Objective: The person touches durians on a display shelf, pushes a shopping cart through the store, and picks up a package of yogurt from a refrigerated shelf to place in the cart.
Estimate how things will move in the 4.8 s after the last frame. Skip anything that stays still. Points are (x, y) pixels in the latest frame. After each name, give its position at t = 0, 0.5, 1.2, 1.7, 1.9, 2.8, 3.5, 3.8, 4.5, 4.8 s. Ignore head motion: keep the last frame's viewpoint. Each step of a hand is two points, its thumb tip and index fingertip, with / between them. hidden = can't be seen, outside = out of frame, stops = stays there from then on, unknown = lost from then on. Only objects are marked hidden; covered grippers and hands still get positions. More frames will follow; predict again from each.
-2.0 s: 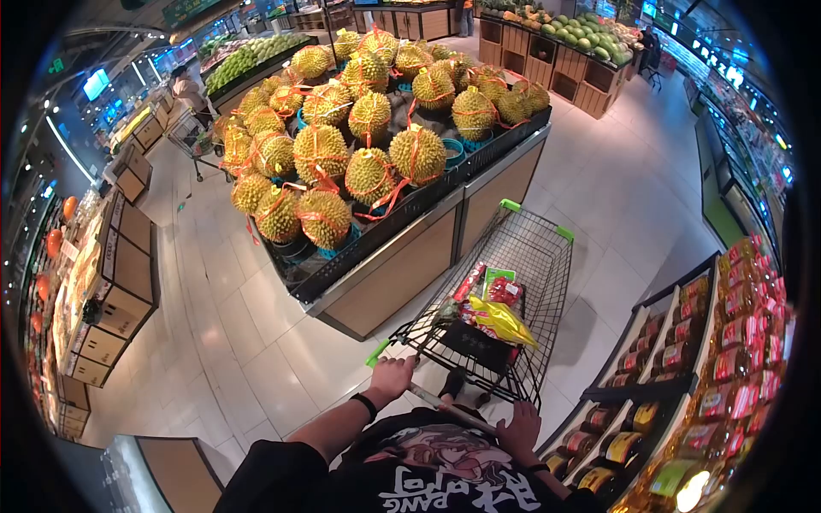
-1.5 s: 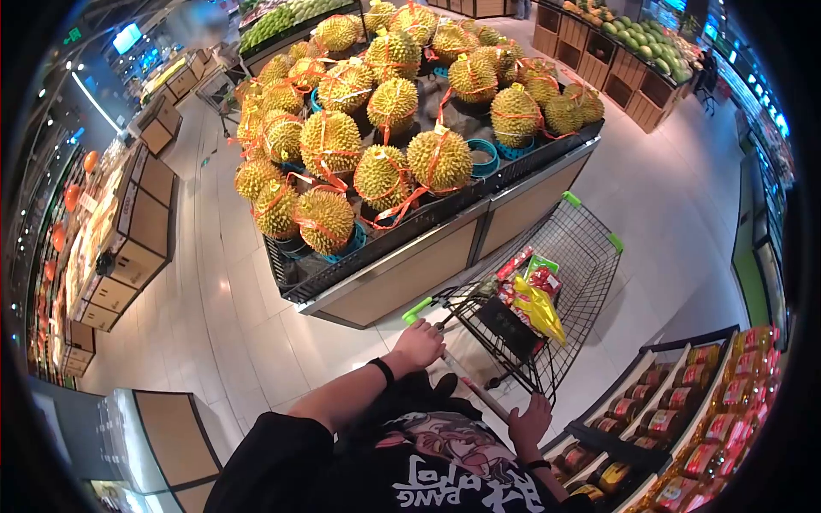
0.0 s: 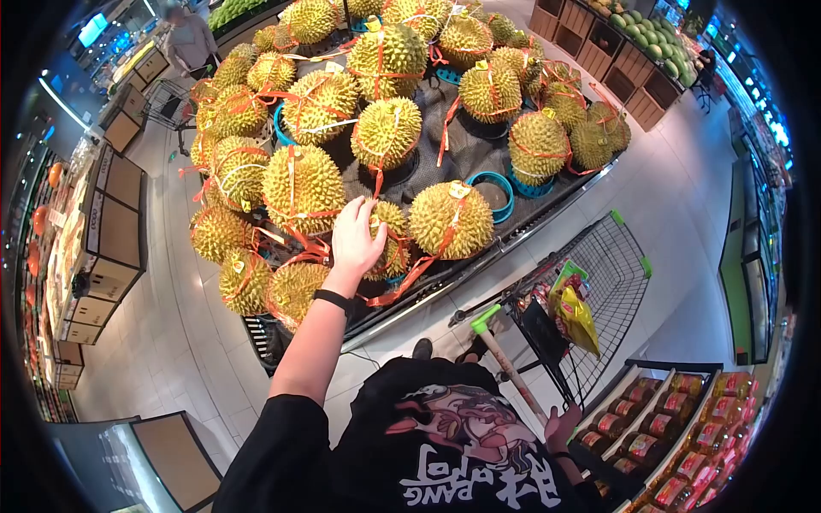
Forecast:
left hand: (382, 224)/(372, 201) (380, 222)/(371, 206) (380, 221)/(371, 203) (380, 221)/(371, 205) (380, 221)/(371, 204) (358, 233)/(346, 213) (303, 292)/(277, 272) (304, 292)/(284, 273) (302, 291)/(289, 279) (302, 291)/(289, 279)

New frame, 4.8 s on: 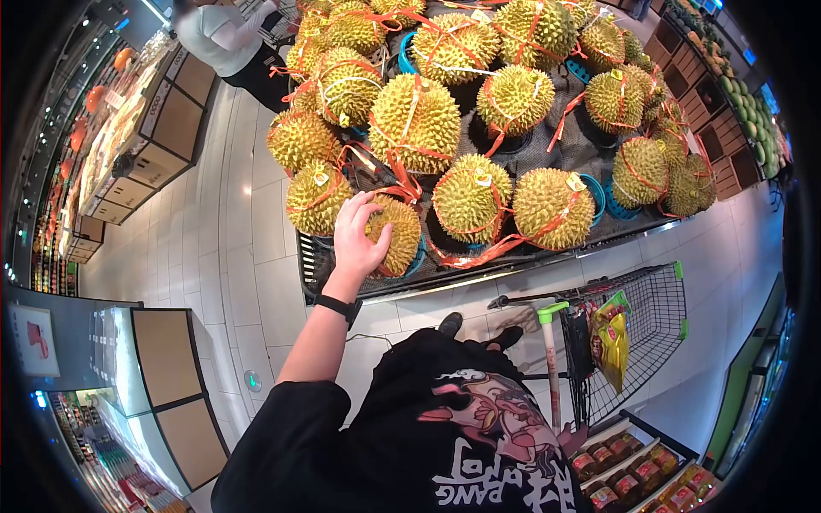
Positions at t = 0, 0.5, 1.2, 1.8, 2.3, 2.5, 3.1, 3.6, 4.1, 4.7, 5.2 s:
left hand: (388, 226)/(380, 209) (388, 226)/(380, 209) (387, 225)/(380, 213) (407, 219)/(401, 194) (492, 200)/(465, 161) (495, 194)/(468, 160) (489, 185)/(472, 160) stops

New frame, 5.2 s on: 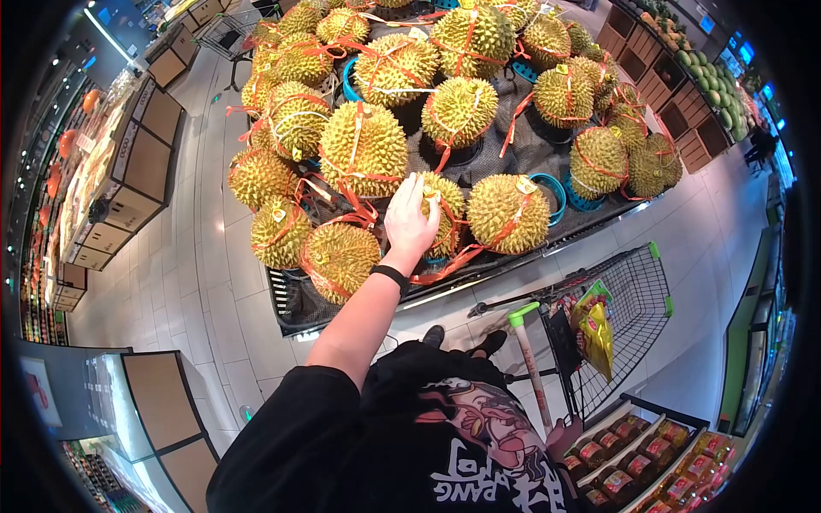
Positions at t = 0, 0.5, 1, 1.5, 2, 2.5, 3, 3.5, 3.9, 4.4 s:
left hand: (434, 198)/(419, 178) (434, 198)/(420, 178) (433, 197)/(420, 177) (437, 198)/(423, 171) (517, 200)/(507, 170) (522, 198)/(512, 177) stops

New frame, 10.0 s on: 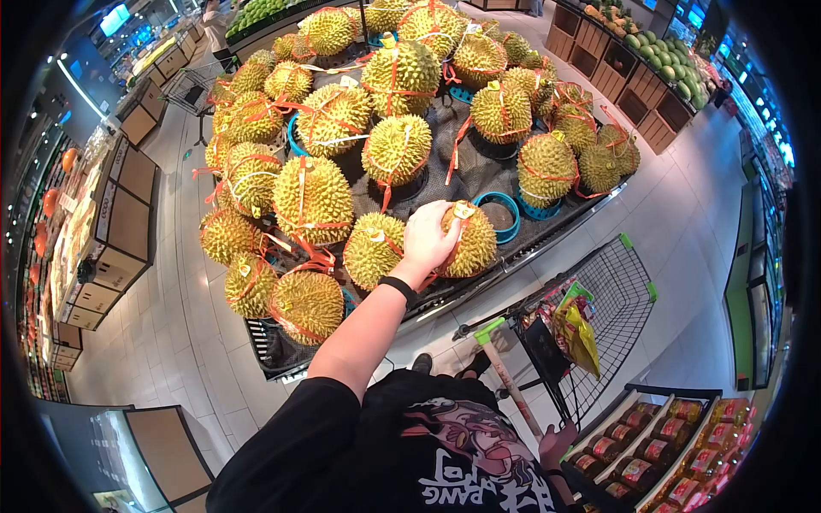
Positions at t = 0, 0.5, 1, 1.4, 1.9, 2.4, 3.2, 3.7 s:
right hand: (551, 428)/(569, 420) (551, 428)/(569, 420) (551, 429)/(570, 420) (552, 427)/(569, 421) (563, 425)/(570, 421) (542, 346)/(552, 334) (464, 211)/(476, 191) (453, 217)/(467, 199)

